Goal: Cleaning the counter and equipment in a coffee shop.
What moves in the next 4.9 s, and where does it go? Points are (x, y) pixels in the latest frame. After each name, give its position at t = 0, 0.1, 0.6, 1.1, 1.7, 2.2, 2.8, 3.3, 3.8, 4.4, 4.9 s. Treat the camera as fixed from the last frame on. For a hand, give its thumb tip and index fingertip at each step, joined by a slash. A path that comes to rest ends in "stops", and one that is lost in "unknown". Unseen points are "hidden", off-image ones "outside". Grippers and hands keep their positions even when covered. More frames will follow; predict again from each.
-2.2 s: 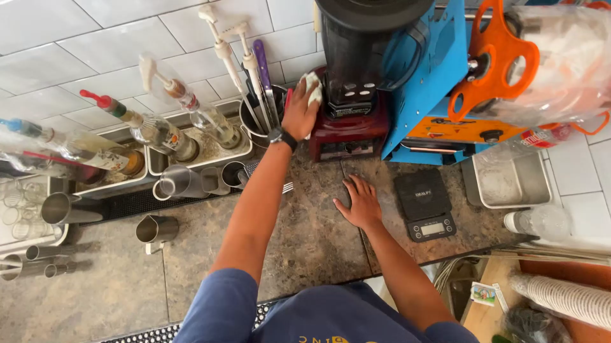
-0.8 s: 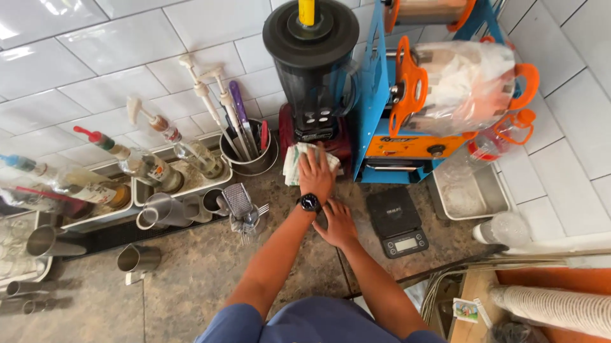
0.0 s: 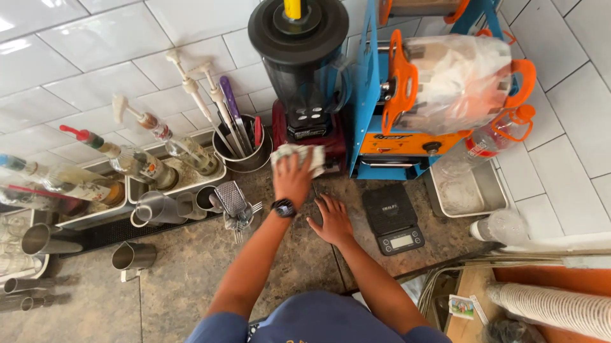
white checked cleaning cloth: (299, 158) (290, 163) (322, 155) (334, 149) (298, 159) (294, 163) (288, 153) (283, 135) (285, 147) (304, 160) (287, 158)
left hand: (313, 168)/(310, 146) (305, 169)/(298, 148) (339, 161)/(335, 140) (350, 151)/(344, 131) (302, 159)/(290, 149) (297, 168)/(289, 153) (287, 154)/(277, 143) (279, 141)/(278, 130) (282, 150)/(278, 138) (316, 164)/(316, 149) (293, 164)/(292, 151)

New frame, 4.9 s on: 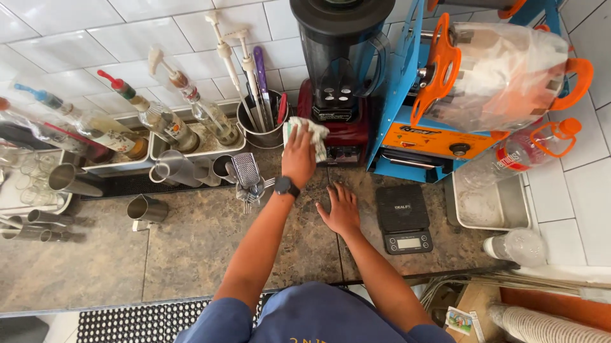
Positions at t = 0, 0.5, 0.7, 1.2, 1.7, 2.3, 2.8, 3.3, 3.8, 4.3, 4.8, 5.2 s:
white checked cleaning cloth: (306, 136) (305, 133) (303, 129) (302, 134) (321, 179) (315, 243) (313, 218) (332, 234) (306, 242) (286, 228) (336, 228) (296, 246)
left hand: (311, 144)/(313, 130) (313, 140)/(310, 124) (309, 131)/(308, 119) (309, 139)/(306, 128) (317, 175)/(313, 158) (283, 237)/(284, 225) (257, 228)/(251, 215) (254, 223)/(250, 212) (252, 222)/(249, 210) (253, 220)/(247, 204) (252, 220)/(248, 201) (249, 220)/(251, 205)
right hand: (318, 206)/(328, 188) (318, 202)/(329, 185) (317, 200)/(329, 183) (315, 200)/(326, 183) (319, 202)/(331, 193) (319, 234)/(323, 234) (305, 221)/(313, 201) (321, 238)/(334, 215) (296, 256)/(307, 226) (269, 236)/(287, 212) (325, 224)/(347, 213) (291, 261)/(292, 232)

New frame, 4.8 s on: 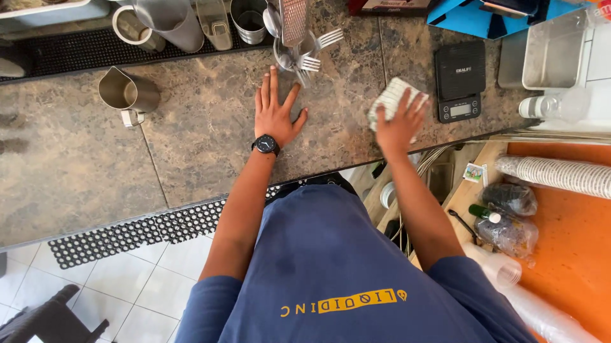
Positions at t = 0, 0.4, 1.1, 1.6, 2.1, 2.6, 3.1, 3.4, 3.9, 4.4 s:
white checked cleaning cloth: (396, 108) (354, 133) (364, 128) (336, 133) (363, 105) (396, 98) (390, 124) (346, 106) (387, 97) (392, 114)
right hand: (382, 105)/(411, 88) (347, 150)/(350, 117) (353, 145)/(362, 112) (323, 146)/(331, 115) (343, 110)/(364, 82) (378, 100)/(403, 77) (375, 136)/(396, 105) (326, 111)/(349, 82) (368, 90)/(405, 73) (374, 120)/(398, 93)

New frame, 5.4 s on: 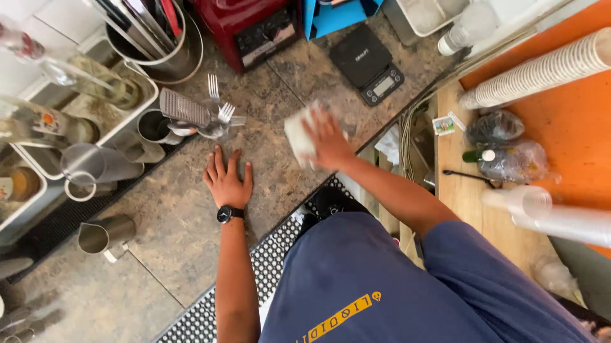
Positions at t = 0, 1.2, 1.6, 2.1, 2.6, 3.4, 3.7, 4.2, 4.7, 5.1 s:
white checked cleaning cloth: (308, 135) (315, 116) (335, 117) (364, 98) (395, 27) (377, 55) (426, 46) (452, 56) (451, 52) (406, 87)
black digital scale: (367, 65) (367, 65) (367, 65) (367, 65) (367, 65) (367, 65) (367, 65) (379, 53) (373, 50) (343, 59)
left hand: (250, 163)/(240, 151) (263, 163)/(241, 145) (262, 147)/(241, 140) (360, 71)/(340, 50) (381, 63)/(355, 15) (369, 72)/(354, 17) (389, 60)/(376, 3) (394, 53)/outside (387, 60)/outside (352, 74)/(341, 14)
right hand: (300, 155)/(300, 118) (305, 135)/(311, 98) (335, 135)/(330, 106) (372, 100)/(366, 83) (397, 36)/(400, 6) (385, 56)/(377, 43) (426, 45)/(429, 30) (453, 52)/(457, 41) (451, 49)/(455, 35) (408, 82)/(393, 63)

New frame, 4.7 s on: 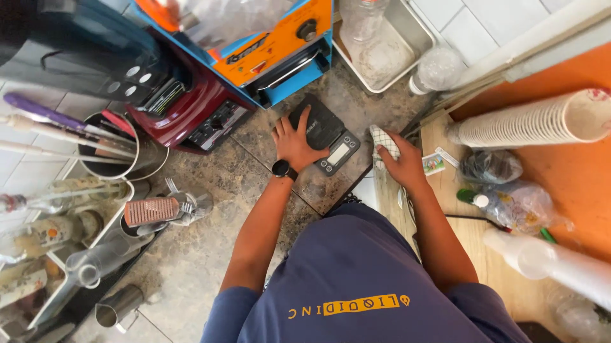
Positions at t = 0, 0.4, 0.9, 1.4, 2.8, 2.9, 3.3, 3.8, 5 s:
white checked cleaning cloth: (384, 145) (339, 188) (318, 189) (313, 161) (265, 152) stops
black digital scale: (322, 133) (289, 152) (281, 158) (268, 168) stops
left hand: (329, 150)/(307, 104) (293, 170)/(272, 123) (287, 176)/(261, 140) (265, 199)/(247, 187) (258, 197)/(245, 184) (260, 197)/(246, 184) (259, 196)/(246, 183) (261, 198)/(245, 184) (258, 165)/(252, 155)
right hand: (379, 148)/(382, 133) (333, 191)/(321, 168) (314, 192)/(308, 173) (303, 166)/(306, 148) (317, 157)/(321, 140) (317, 157)/(319, 139) (302, 180)/(297, 173) (302, 176)/(301, 154) (302, 169)/(303, 153)

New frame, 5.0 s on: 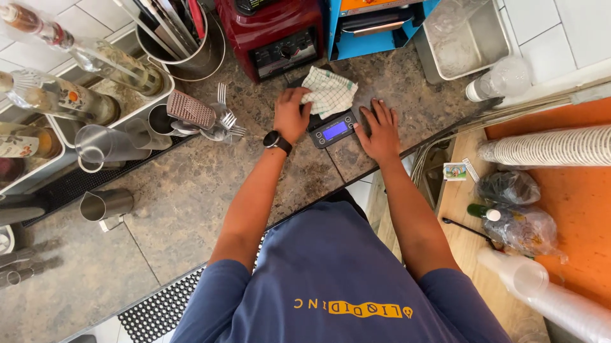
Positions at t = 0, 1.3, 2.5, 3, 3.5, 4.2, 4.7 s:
white checked cleaning cloth: (328, 91) (324, 93) (324, 93) (325, 90) (306, 76) (285, 96) (278, 101)
left hand: (310, 103)/(311, 90) (294, 131)/(282, 112) (315, 123)/(308, 98) (312, 95)/(312, 86) (284, 87)/(285, 81) (269, 114)/(268, 109) (269, 121)/(264, 117)

